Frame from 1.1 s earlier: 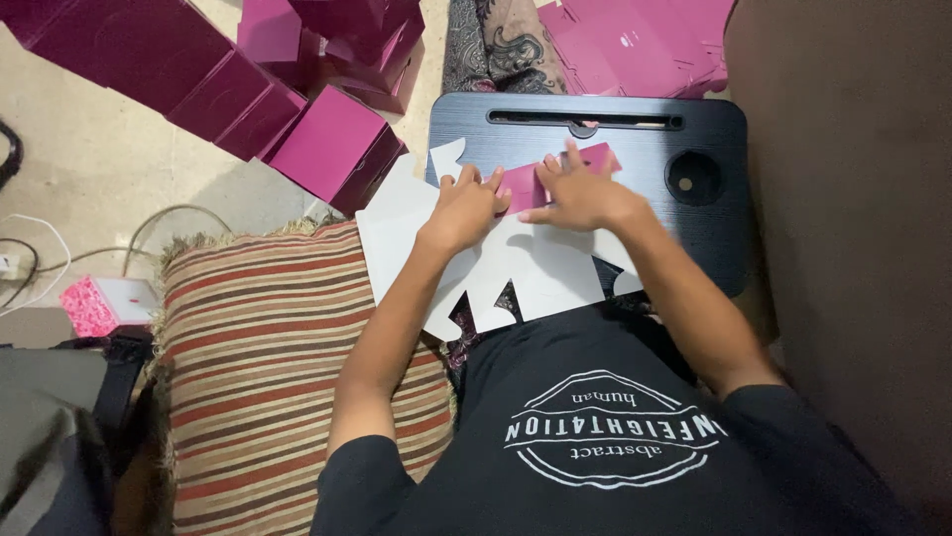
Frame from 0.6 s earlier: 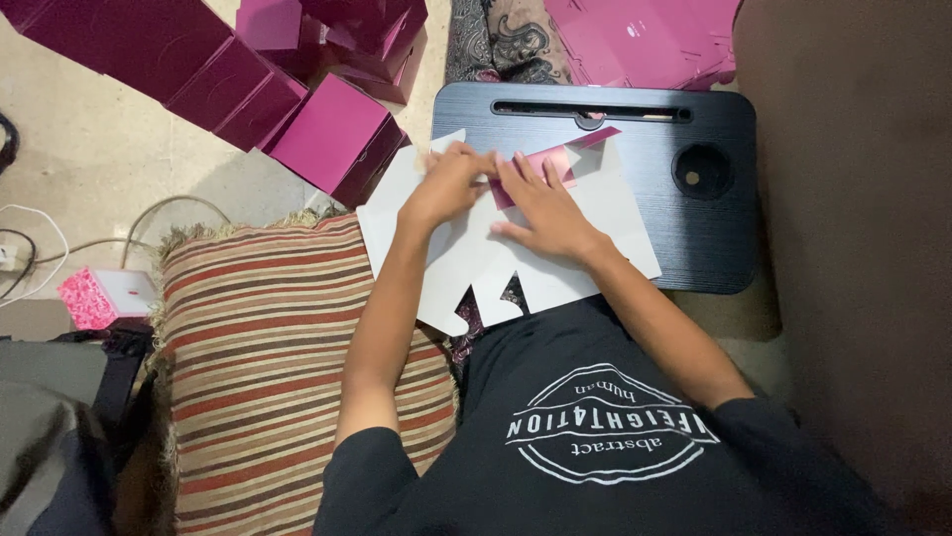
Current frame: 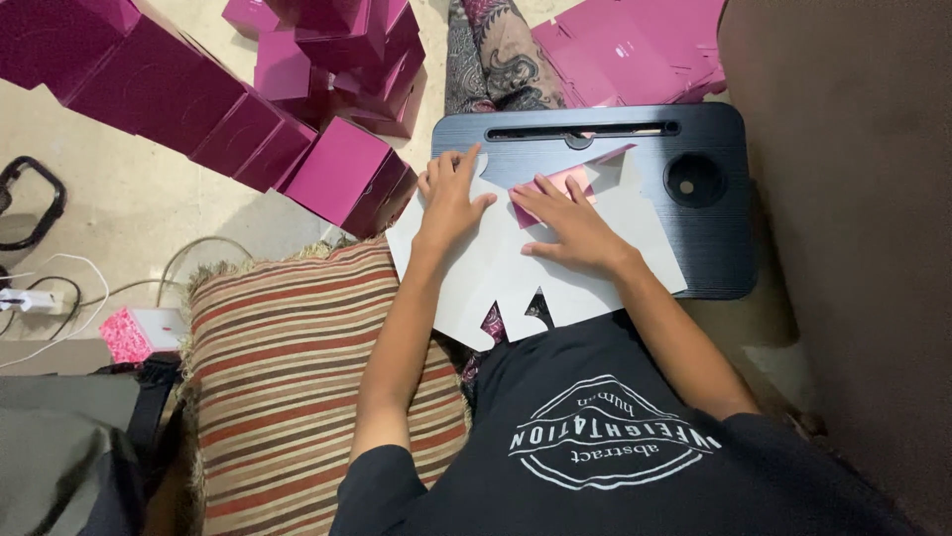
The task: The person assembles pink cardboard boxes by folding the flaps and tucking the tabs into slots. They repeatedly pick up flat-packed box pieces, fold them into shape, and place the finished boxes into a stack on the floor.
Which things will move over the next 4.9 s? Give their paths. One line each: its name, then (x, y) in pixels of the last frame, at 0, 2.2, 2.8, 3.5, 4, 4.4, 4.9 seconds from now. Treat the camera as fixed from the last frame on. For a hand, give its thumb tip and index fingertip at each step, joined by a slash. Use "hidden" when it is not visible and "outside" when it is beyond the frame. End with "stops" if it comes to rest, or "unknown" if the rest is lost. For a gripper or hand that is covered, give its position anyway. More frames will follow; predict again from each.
pink cardboard box: (533, 246) (555, 260) (570, 243) (543, 242) (543, 238) (528, 228) (529, 229)
right hand: (519, 252)/(511, 197) (496, 260)/(503, 200) (487, 265)/(482, 227) (495, 292)/(469, 229) (500, 292)/(477, 227) (541, 329)/(498, 250) (516, 266)/(515, 222)

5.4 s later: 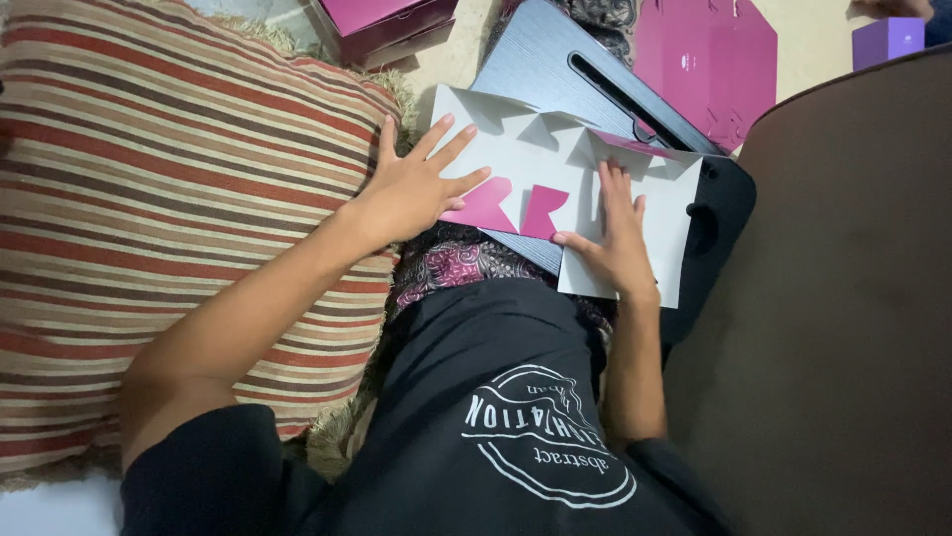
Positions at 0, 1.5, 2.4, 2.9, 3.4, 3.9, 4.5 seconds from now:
pink cardboard box: (565, 191) (561, 179) (563, 174) (617, 178) (574, 192) (548, 187) (538, 186)
left hand: (463, 205)/(483, 178) (462, 203)/(482, 176) (463, 203)/(483, 178) (572, 221)/(592, 178) (598, 221)/(615, 219) (591, 221)/(612, 205) (594, 244)/(615, 198)
right hand: (547, 246)/(598, 166) (640, 248)/(696, 195) (656, 240)/(680, 244) (723, 241)/(719, 252) (688, 238)/(690, 246) (585, 264)/(620, 243) (616, 230)/(657, 234)

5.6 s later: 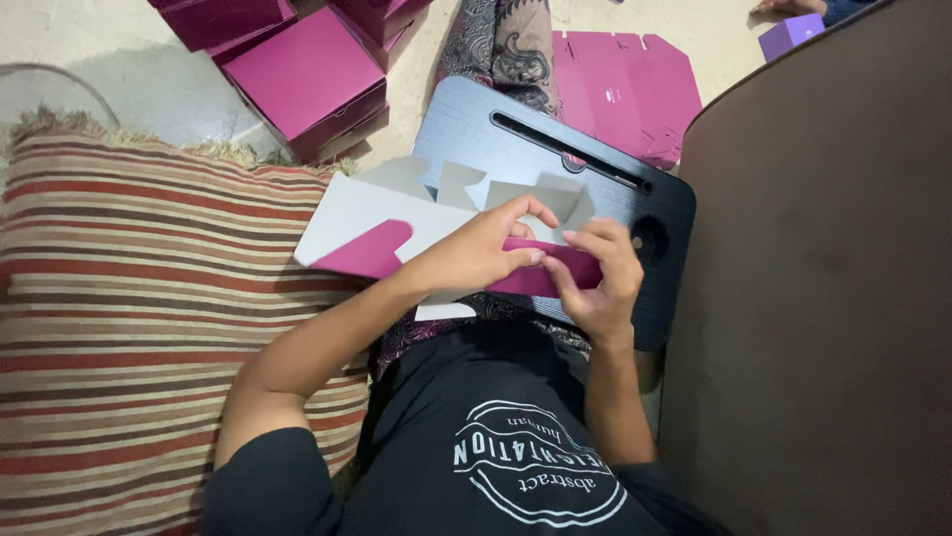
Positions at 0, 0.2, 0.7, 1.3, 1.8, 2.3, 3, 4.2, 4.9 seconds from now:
pink cardboard box: (461, 231) (451, 244) (542, 195) (547, 189) (591, 196) (526, 159) (497, 157) (530, 164) (492, 164)
left hand: (536, 256)/(553, 228) (538, 254)/(555, 241) (525, 223)/(520, 177) (540, 226)/(543, 164) (549, 273)/(577, 217) (493, 204)/(481, 158) (490, 219)/(494, 203) (515, 235)/(525, 231) (504, 254)/(485, 228)
right hand: (540, 254)/(567, 234) (544, 260)/(557, 228) (648, 227)/(651, 218) (591, 241)/(594, 237) (581, 245)/(586, 244) (496, 282)/(497, 239) (538, 261)/(528, 242) (549, 226)/(563, 223) (535, 230)/(536, 231)

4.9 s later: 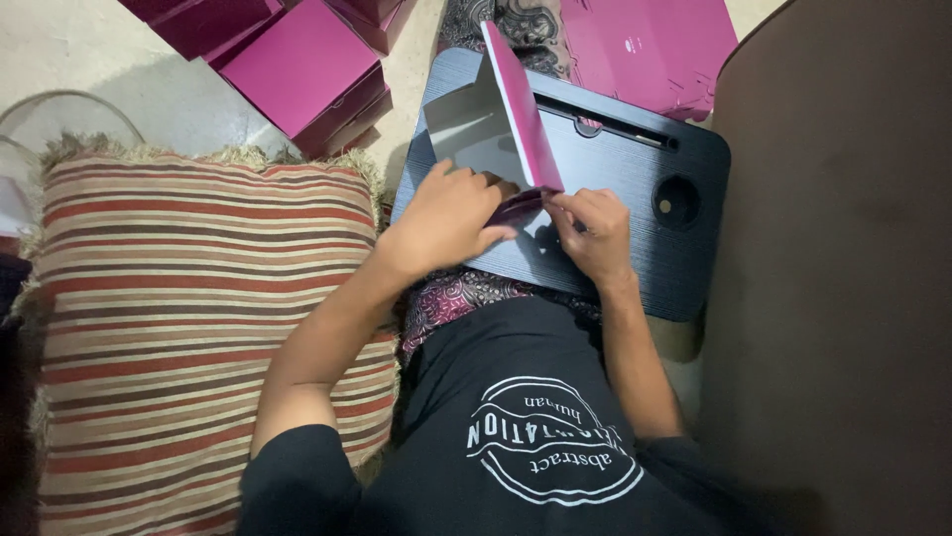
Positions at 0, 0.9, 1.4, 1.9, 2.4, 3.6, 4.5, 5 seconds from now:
pink cardboard box: (494, 137) (557, 129) (565, 123) (560, 126) (549, 122) (517, 200) (533, 227) (561, 240)
left hand: (513, 231)/(492, 206) (537, 187)/(527, 165) (546, 202)/(543, 183) (543, 206)/(550, 192) (522, 208)/(537, 196) (469, 125)/(463, 63) (479, 134)/(512, 122) (531, 201)/(536, 209)
right hand: (546, 203)/(547, 203) (574, 201)/(574, 200) (566, 204)/(566, 204) (573, 203)/(572, 202) (564, 204)/(569, 193) (547, 232)/(568, 240) (608, 213)/(625, 212) (620, 203)/(616, 227)

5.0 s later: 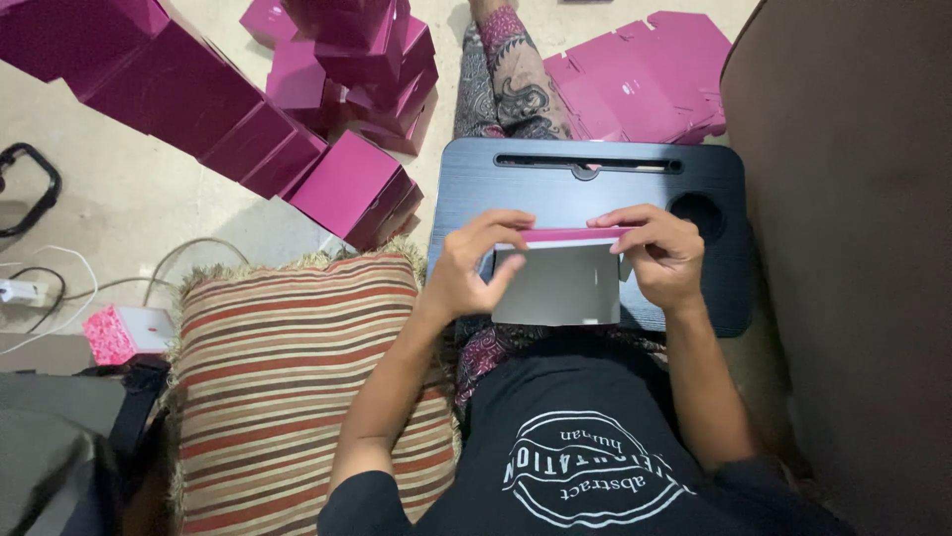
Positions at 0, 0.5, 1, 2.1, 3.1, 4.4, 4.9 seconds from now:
pink cardboard box: (558, 275) (557, 279) (547, 265) (564, 224) (564, 230) (335, 156) (335, 156)
left hand: (519, 247)/(524, 253) (532, 251)/(541, 247) (498, 251)/(507, 210) (532, 245)/(547, 229) (525, 298)/(531, 209) (397, 169)/(368, 140) (473, 201)/(465, 168)
right hand: (610, 232)/(610, 254) (574, 251)/(571, 247) (616, 265)/(607, 219) (574, 252)/(583, 191) (609, 226)/(620, 163) (597, 147)/(588, 132) (580, 108)/(593, 81)

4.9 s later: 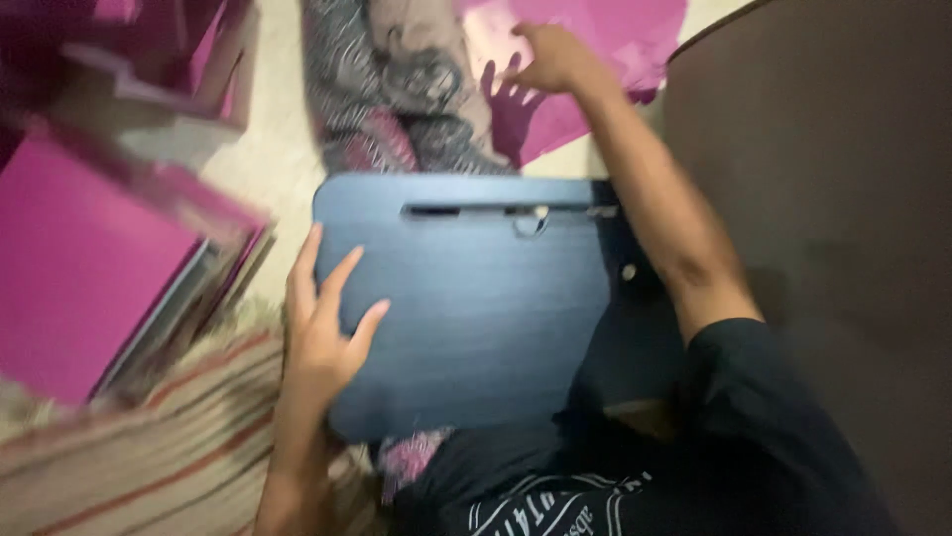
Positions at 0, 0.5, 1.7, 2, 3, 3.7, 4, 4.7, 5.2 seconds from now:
flat pink and white box blank: (580, 60) (559, 19) (568, 1) outside outside (542, 234) (531, 285) (526, 326) (495, 396)
left hand: (381, 302)/(361, 253) (350, 299)/(314, 263) (346, 290)/(329, 251) (348, 285)/(324, 240) (372, 269)/(304, 218) (287, 80)/(302, 45) (423, 104)/(428, 68) (511, 323)/(506, 318) (490, 387)/(480, 374)
right hand: (500, 80)/(514, 29) (474, 102)/(508, 13) (509, 62)/(507, 71) (551, 12)/(569, 15) outside (549, 349)/(556, 359) (534, 382)/(542, 422) unknown

